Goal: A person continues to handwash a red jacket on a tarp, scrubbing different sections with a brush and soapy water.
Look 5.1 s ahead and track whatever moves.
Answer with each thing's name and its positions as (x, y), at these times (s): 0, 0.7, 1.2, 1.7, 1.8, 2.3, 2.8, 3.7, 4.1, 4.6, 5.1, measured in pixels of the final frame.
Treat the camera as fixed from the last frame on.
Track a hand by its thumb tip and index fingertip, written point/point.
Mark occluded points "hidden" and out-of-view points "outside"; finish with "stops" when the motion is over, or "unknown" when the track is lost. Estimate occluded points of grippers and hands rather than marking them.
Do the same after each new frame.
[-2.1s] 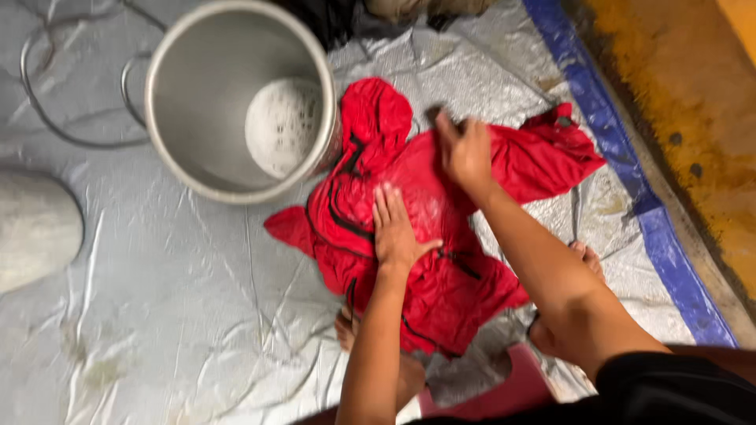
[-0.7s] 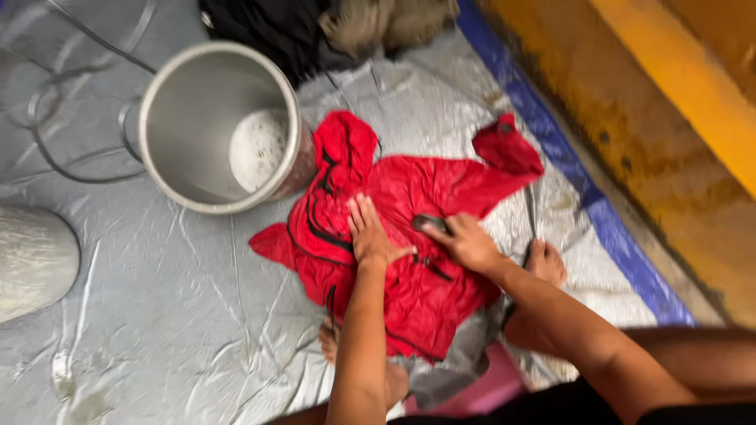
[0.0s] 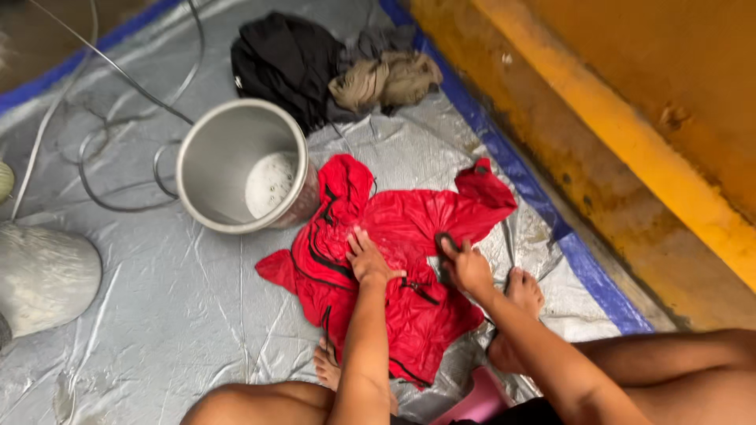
red jacket: (387, 260) (386, 260) (385, 262) (379, 265) (377, 265) (377, 270) (381, 262) (380, 257) (376, 264) stops
dark scrub brush: (449, 248) (476, 261) (417, 272) (406, 278) (404, 277) (418, 253) (418, 253) (418, 253) (415, 244) (408, 209) (408, 209)
left hand: (409, 282)/(364, 233) (430, 305)/(418, 270) (391, 259)/(388, 240) (384, 270)/(368, 238) (377, 277)/(360, 248) (391, 249)/(384, 233) (389, 226)/(386, 228) (415, 237)/(402, 234) (416, 262)/(402, 236) (415, 266)/(403, 257) (409, 284)/(409, 272)
right hand: (440, 271)/(436, 244) (467, 278)/(474, 250) (409, 293)/(419, 275) (403, 299)/(410, 281) (400, 300)/(407, 283) (414, 243)/(430, 233) (520, 153)/(522, 163) (454, 207)/(460, 201) (417, 242)/(424, 231) (479, 188)/(489, 179) (484, 152)/(485, 147)

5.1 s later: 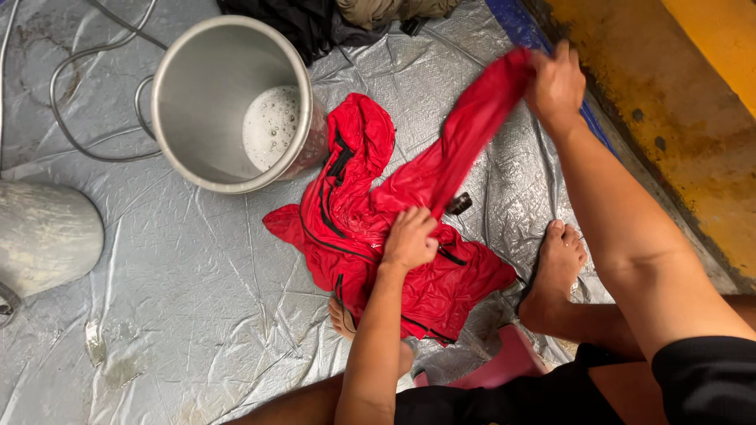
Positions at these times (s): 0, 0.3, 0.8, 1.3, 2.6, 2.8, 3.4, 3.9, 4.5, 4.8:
dark scrub brush: (457, 204) (457, 204) (457, 204) (457, 204) (457, 204) (457, 204) (546, 250) (350, 212) (375, 66) (409, 88)
left hand: (432, 243)/(432, 229) (414, 190)/(406, 177) (402, 178)/(396, 173) (428, 223)/(414, 196) (521, 124)/(541, 89) (533, 131)/(549, 86) (434, 227)/(414, 196) (431, 237)/(390, 204) stops
right hand: (536, 78)/(538, 72) (534, 90)/(542, 78) (522, 93)/(542, 69) (528, 128)/(537, 125) (560, 135)/(560, 136) (576, 165)/(580, 155) (492, 236)/(498, 213) (412, 186)/(408, 167) (440, 116)/(452, 113) (445, 154)/(456, 148)

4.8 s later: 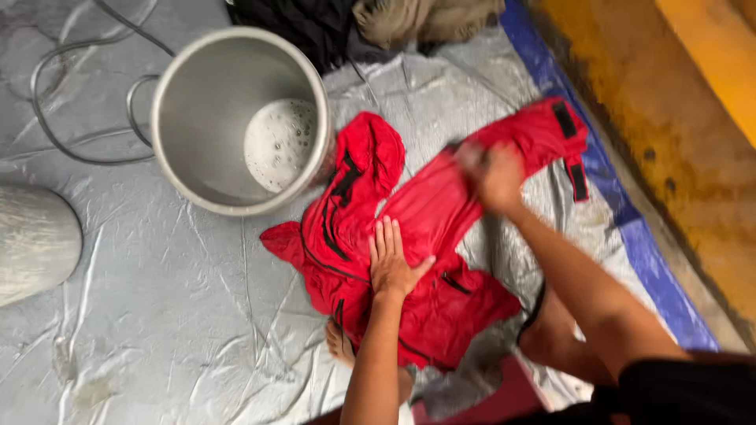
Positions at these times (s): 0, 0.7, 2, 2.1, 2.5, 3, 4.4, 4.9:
dark scrub brush: (468, 158) (517, 160) (507, 150) (505, 158) (435, 202) (431, 217) (362, 198) (330, 170)
grey bucket of soapy water: (242, 123) (242, 123) (242, 123) (242, 123) (242, 123) (242, 123) (317, 176) (326, 177)
left hand: (435, 263)/(396, 226) (435, 261)/(399, 223) (429, 274)/(413, 231) (426, 278)/(410, 237) (429, 286)/(421, 237) (428, 285)/(417, 240) (359, 239)/(361, 234) (357, 240)/(360, 240)
right hand: (453, 182)/(464, 176) (497, 190)/(491, 171) (508, 171)/(505, 141) (504, 175)/(511, 141) (452, 213)/(441, 195) (427, 248)/(437, 206) (362, 239)/(368, 206) (324, 196)/(320, 174)

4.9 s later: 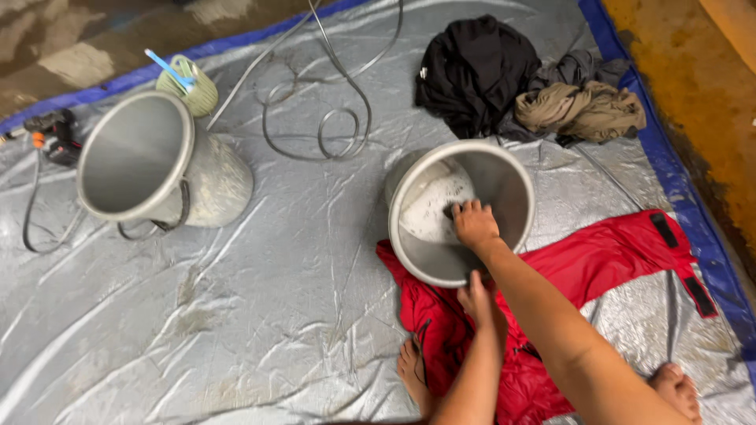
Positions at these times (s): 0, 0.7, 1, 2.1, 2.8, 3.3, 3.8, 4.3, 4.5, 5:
red jacket: (491, 319) (491, 319) (491, 319) (491, 319) (491, 319) (491, 319) (491, 319) (491, 319) (491, 319) (484, 303)
dark scrub brush: (456, 213) (454, 215) (525, 240) (537, 302) (627, 245) (621, 223) (623, 224) (621, 240) (546, 292) (583, 275)
grey bucket of soapy water: (458, 213) (447, 197) (419, 169) (409, 164) stops
left hand: (474, 266)/(471, 271) (470, 253)/(464, 254) (449, 231)/(439, 229) (541, 338)/(514, 291) (528, 334)/(500, 285) (527, 334)/(500, 287) (526, 334)/(500, 287) (527, 331)/(513, 289) (521, 331)/(519, 308) (494, 330)/(483, 323)
right hand: (452, 226)/(453, 210) (452, 221)/(451, 207) (528, 243)/(523, 229) (544, 306)/(533, 283) (586, 268)/(597, 251) (599, 245)/(611, 227) (607, 250)/(606, 224) (599, 256)/(604, 241) (557, 307)/(541, 282) (574, 298)/(571, 275)

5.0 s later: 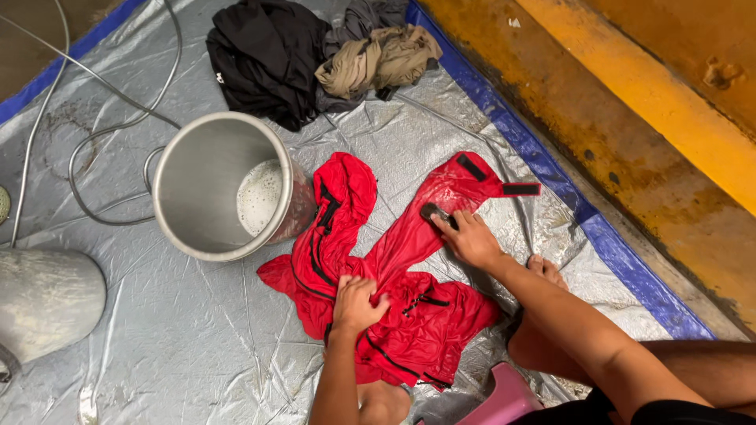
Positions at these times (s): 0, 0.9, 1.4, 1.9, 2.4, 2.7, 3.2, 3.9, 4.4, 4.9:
dark scrub brush: (438, 217) (504, 165) (459, 165) (443, 163) (423, 192) (468, 144) (485, 164) (465, 204) (460, 203) (440, 219)
left hand: (388, 302)/(376, 302) (418, 277)/(415, 249) (419, 278)/(417, 248) (419, 277)/(417, 248) (420, 277)/(417, 247) (420, 277)/(417, 247) (420, 276)/(416, 246) (420, 277)/(416, 247) (413, 287)/(392, 264) (428, 271)/(419, 237)
right hand: (439, 241)/(429, 222) (492, 190)/(486, 164) (456, 191)/(447, 171) (445, 183)/(438, 168) (443, 202)/(427, 186) (462, 181)/(450, 154) (483, 194)/(472, 169) (499, 194)/(490, 167) (461, 229)/(454, 206) (446, 240)/(431, 221)

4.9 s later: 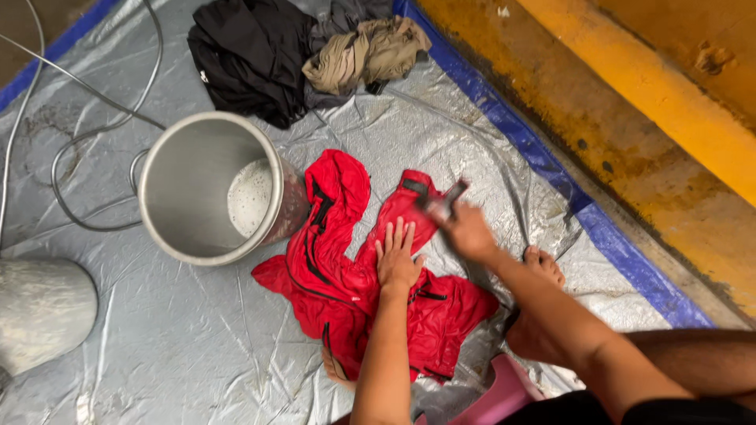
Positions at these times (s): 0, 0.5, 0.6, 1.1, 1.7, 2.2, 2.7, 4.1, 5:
dark scrub brush: (435, 209) (451, 181) (486, 153) (450, 170) (381, 211) (401, 186) (421, 169) (432, 197) (415, 188)
right hand: (442, 229)/(426, 211) (460, 201)/(446, 178) (478, 176)/(469, 148) (460, 189)/(450, 159) (395, 221)/(380, 216) (410, 205)/(390, 188) (434, 193)/(413, 172) (446, 219)/(427, 197) (428, 207)/(425, 199)

